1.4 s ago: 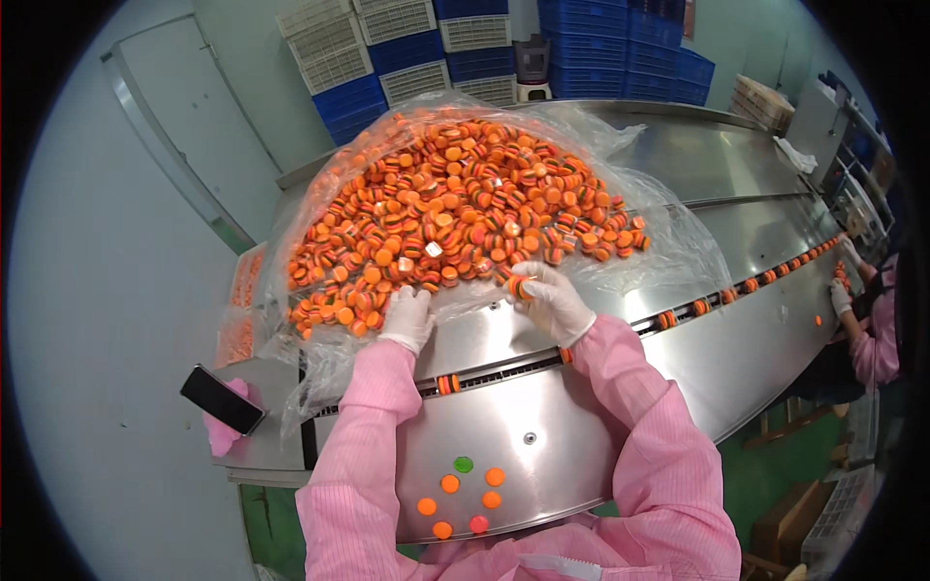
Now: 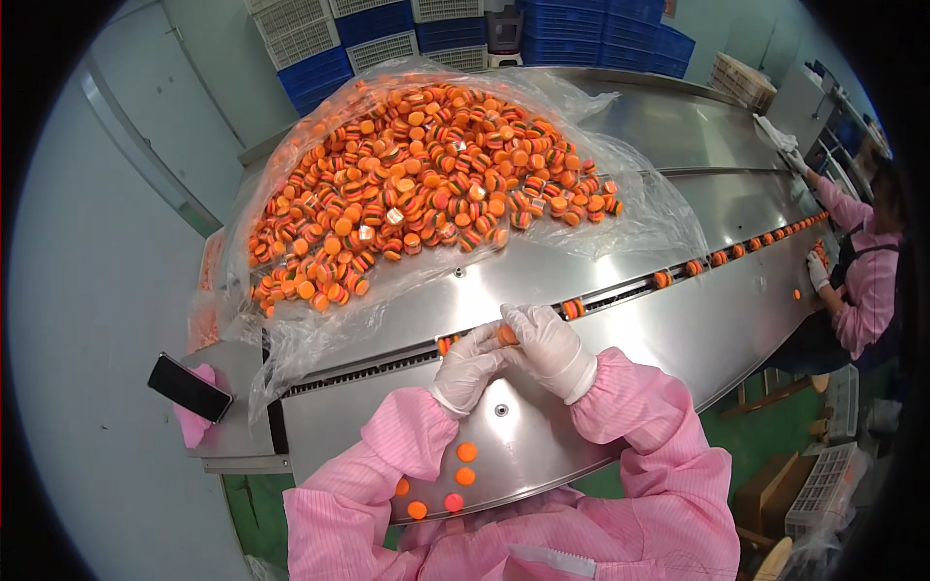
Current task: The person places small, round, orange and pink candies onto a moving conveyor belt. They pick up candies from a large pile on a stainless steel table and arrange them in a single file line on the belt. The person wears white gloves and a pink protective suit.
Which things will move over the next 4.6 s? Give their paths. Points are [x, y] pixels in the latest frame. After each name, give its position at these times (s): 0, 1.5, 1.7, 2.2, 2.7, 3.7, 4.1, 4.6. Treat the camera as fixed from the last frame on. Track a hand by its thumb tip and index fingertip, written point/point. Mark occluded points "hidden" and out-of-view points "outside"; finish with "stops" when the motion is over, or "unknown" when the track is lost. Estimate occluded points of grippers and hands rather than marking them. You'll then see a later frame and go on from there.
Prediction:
orange burger-shaped candy: [507, 334] [682, 260] [682, 260] [682, 260] [682, 260] hidden hidden hidden
orange burger-shaped candy: hidden [507, 314] [703, 246] stops
orange burger-shaped candy: hidden hidden hidden [403, 335] [650, 266] stops
orange burger-shaped candy: hidden hidden hidden hidden hidden hidden [353, 287] [366, 306]
left hand: [503, 355]/[509, 322] [395, 252]/[387, 240] [400, 253]/[397, 236] [415, 360]/[418, 351] [394, 268]/[394, 252] [365, 355]/[358, 351] [338, 292]/[340, 278] [370, 309]/[361, 297]
right hand: [507, 352]/[505, 307] [517, 324]/[518, 312] [527, 303]/[537, 292] [464, 256]/[464, 249] [460, 245]/[461, 236] [589, 234]/[587, 234] [461, 268]/[451, 247] [432, 356]/[431, 347]

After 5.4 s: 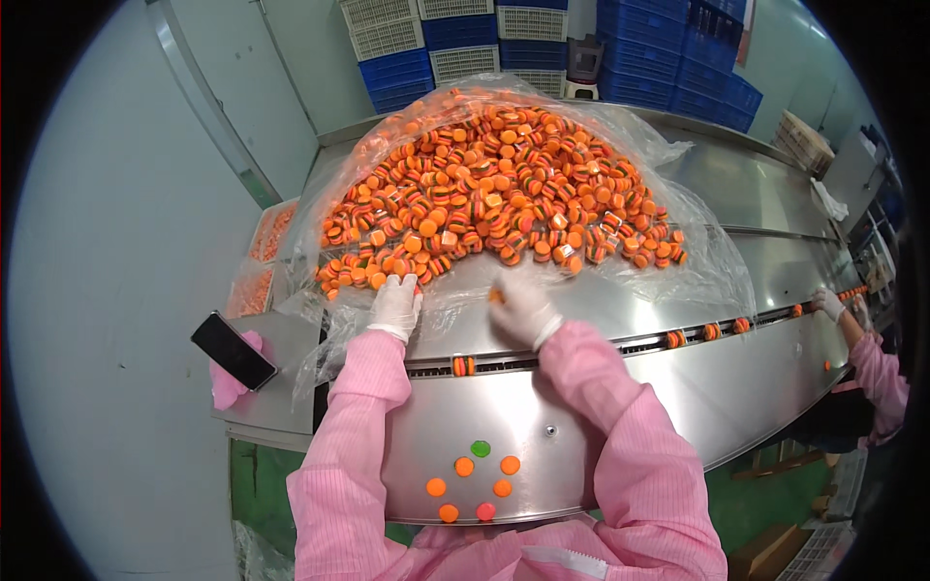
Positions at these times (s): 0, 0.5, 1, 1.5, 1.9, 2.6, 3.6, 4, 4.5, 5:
orange burger-shaped candy: [662, 336] [726, 328] [726, 328] [726, 328] [726, 328] [726, 328] hidden hidden hidden hidden
orange burger-shaped candy: [497, 295] [468, 356] [755, 305] [755, 305] [755, 305] [755, 305] [755, 305] [755, 305] hidden hidden
orange burger-shaped candy: [417, 290] [426, 364] [736, 292] [736, 292] [736, 292] [736, 292] [736, 292] [736, 292] hidden hidden
orange burger-shaped candy: hidden hidden hidden [404, 303] [435, 360] [776, 291] stops
orange burger-shaped candy: hidden hidden hidden hidden hidden hidden [522, 326] [726, 290] stops
orange burger-shaped candy: hidden hidden hidden hidden hidden hidden [600, 299] [765, 277] stops
orange burger-shaped candy: hidden hidden hidden hidden hidden hidden hidden hidden [542, 334] [751, 292]
left hand: [416, 295]/[411, 283] [430, 366]/[432, 358] [408, 302]/[399, 292] [411, 313]/[411, 299] [437, 362]/[442, 350] [423, 274]/[416, 258] [492, 369]/[498, 364] [535, 267]/[542, 262] [506, 376]/[507, 367] [539, 289]/[536, 272]
right hand: [497, 299]/[497, 286] [479, 370]/[479, 360] [522, 399]/[522, 359] [571, 264]/[577, 251] [570, 269]/[575, 253] [558, 280]/[566, 260] [579, 353]/[578, 344] [577, 286]/[579, 283] [559, 286]/[573, 255] [562, 272]/[572, 251]

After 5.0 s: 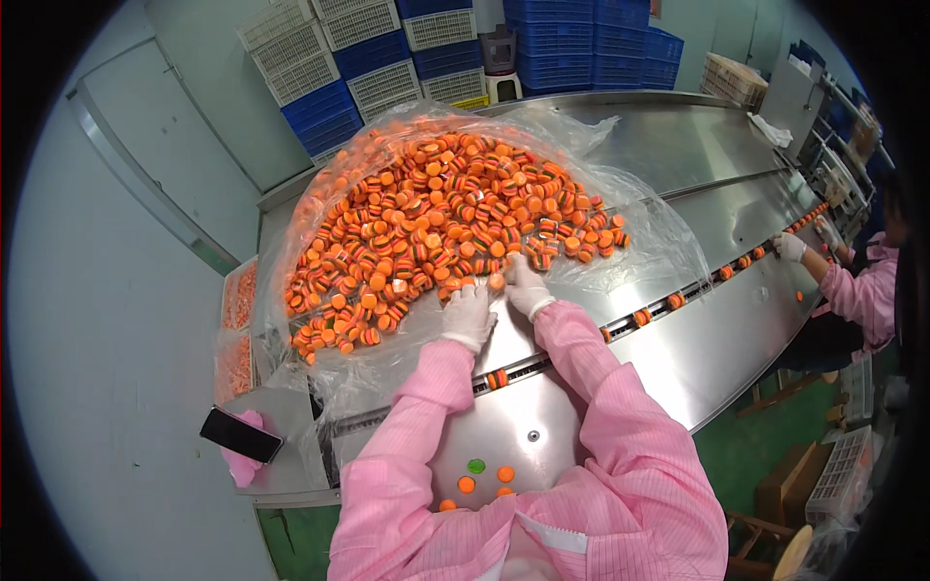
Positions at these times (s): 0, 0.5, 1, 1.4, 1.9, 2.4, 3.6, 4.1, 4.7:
orange burger-shaped candy: [496, 282] [496, 282] [525, 309] [519, 369] [570, 348] [613, 329] [613, 329] hidden hidden
orange burger-shaped candy: hidden hidden hidden hidden [439, 291] [440, 383] [529, 366] hidden hidden
orange burger-shaped candy: hidden hidden hidden hidden [464, 285] [499, 309] [545, 353] [523, 368] hidden
left hand: [487, 309]/[480, 295] [470, 287]/[466, 288] [471, 329]/[473, 319] [449, 296]/[456, 278] [443, 290]/[440, 275] [442, 386]/[448, 374] [393, 374]/[399, 370] [379, 369]/[385, 367] [413, 380]/[419, 362]
right hand: [505, 285]/[510, 262] [496, 311]/[510, 284] [518, 314]/[518, 302] [528, 378]/[522, 367] [470, 293]/[461, 273] [486, 323]/[486, 309] [548, 350]/[542, 344] [489, 290]/[485, 277] [477, 269]/[468, 263]

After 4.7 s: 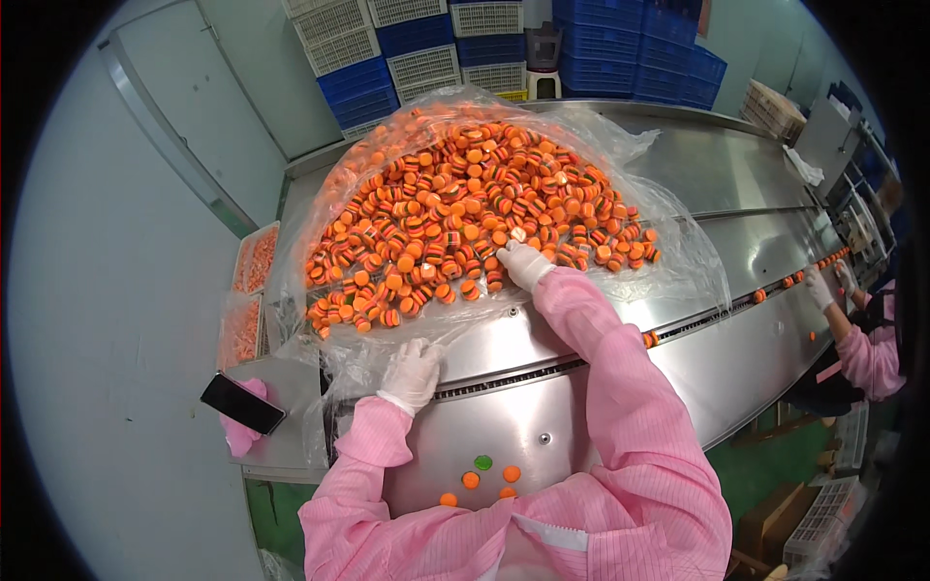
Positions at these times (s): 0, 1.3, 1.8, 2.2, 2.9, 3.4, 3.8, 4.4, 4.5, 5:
orange burger-shaped candy: hidden [538, 368] [526, 379] [682, 334] [682, 334] [682, 334] [682, 334] [682, 334] hidden hidden
orange burger-shaped candy: hidden [445, 294] [447, 298] [470, 386] [580, 358] [652, 335] [652, 335] [652, 335] [652, 335] hidden
orange burger-shaped candy: hidden hidden hidden hidden [517, 389] [549, 376] stops
orange burger-shaped candy: hidden hidden hidden hidden [476, 313] [489, 385] stops
orange burger-shaped candy: hidden hidden hidden hidden hidden hidden [423, 300] [443, 391] [443, 391] hidden
orange burger-shaped candy: hidden hidden hidden hidden hidden hidden [508, 288] [508, 377] stops
left hand: [431, 366]/[440, 349] [458, 333]/[465, 320] [448, 300]/[450, 289] [467, 391]/[464, 382] [455, 309]/[457, 302] [444, 356]/[437, 350] [417, 315]/[412, 304] [431, 344]/[426, 336] [423, 307]/[414, 299] [442, 409]/[443, 394]
right hand: [508, 262]/[500, 255] [530, 359]/[517, 343] [521, 375]/[517, 370] [504, 305]/[503, 294] [482, 392]/[477, 385] [536, 268]/[530, 257] [518, 293]/[509, 286] [516, 361]/[522, 351] [498, 325]/[499, 308] [479, 377]/[480, 369]

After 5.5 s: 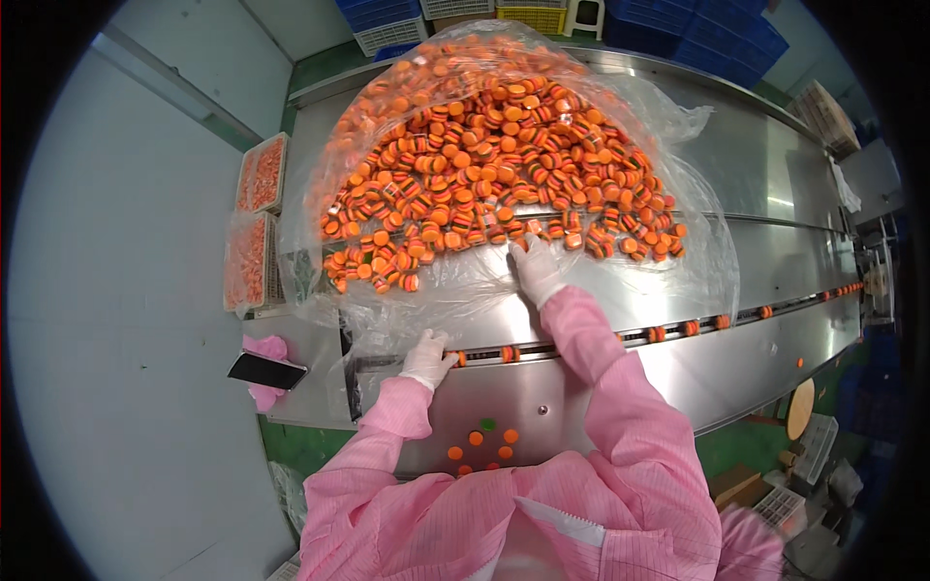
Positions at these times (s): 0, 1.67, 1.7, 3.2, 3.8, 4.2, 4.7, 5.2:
orange burger-shaped candy: hidden hidden hidden [426, 303] [458, 360] stops
orange burger-shaped candy: hidden hidden hidden [540, 248] [548, 307] [554, 350] stops
orange burger-shaped candy: hidden hidden hidden hidden [421, 255] [426, 301] [441, 361] [441, 361]
orange burger-shaped candy: hidden hidden hidden hidden [543, 234] [526, 287] [501, 355] hidden
left hand: [448, 358]/[445, 345] [402, 287]/[396, 272] [403, 290]/[399, 275] [440, 306]/[426, 292] [424, 265]/[410, 247] [423, 305]/[427, 295] [430, 328]/[423, 318] [438, 287]/[429, 273]
right hand: [520, 257]/[512, 240] [468, 365]/[464, 357] [471, 366]/[467, 358] [539, 258]/[540, 239] [523, 366]/[521, 352] [539, 240]/[540, 230] [511, 369]/[508, 359] [451, 264]/[449, 244]

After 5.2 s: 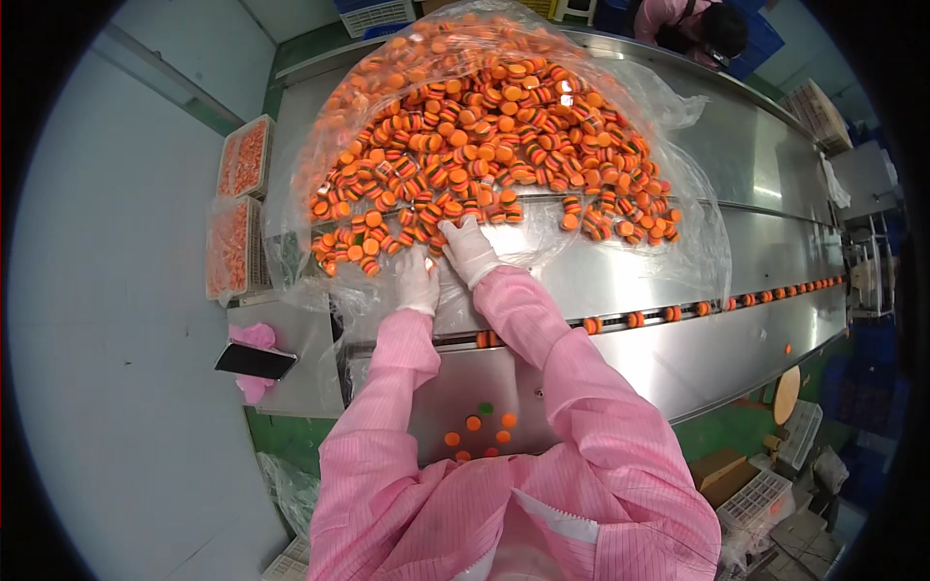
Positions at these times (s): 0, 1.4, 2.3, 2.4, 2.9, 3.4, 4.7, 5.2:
orange burger-shaped candy: hidden [448, 272] [536, 361] [537, 360] [609, 352] [626, 328] hidden hidden
orange burger-shaped candy: hidden hidden hidden hidden hidden hidden [628, 276] [621, 316]
left hand: [433, 268]/[425, 253] [453, 276]/[445, 264] [542, 361]/[527, 347] [545, 364]/[531, 348] [603, 357]/[600, 341] [576, 245]/[592, 227] [564, 285]/[563, 275] [569, 339]/[575, 333]
right hand: [448, 244]/[445, 223] [556, 340]/[551, 328] [661, 339]/[649, 328] [652, 344]/[643, 335] [623, 352]/[614, 341] [627, 330]/[621, 322] [629, 279]/[623, 268] [627, 314]/[622, 309]

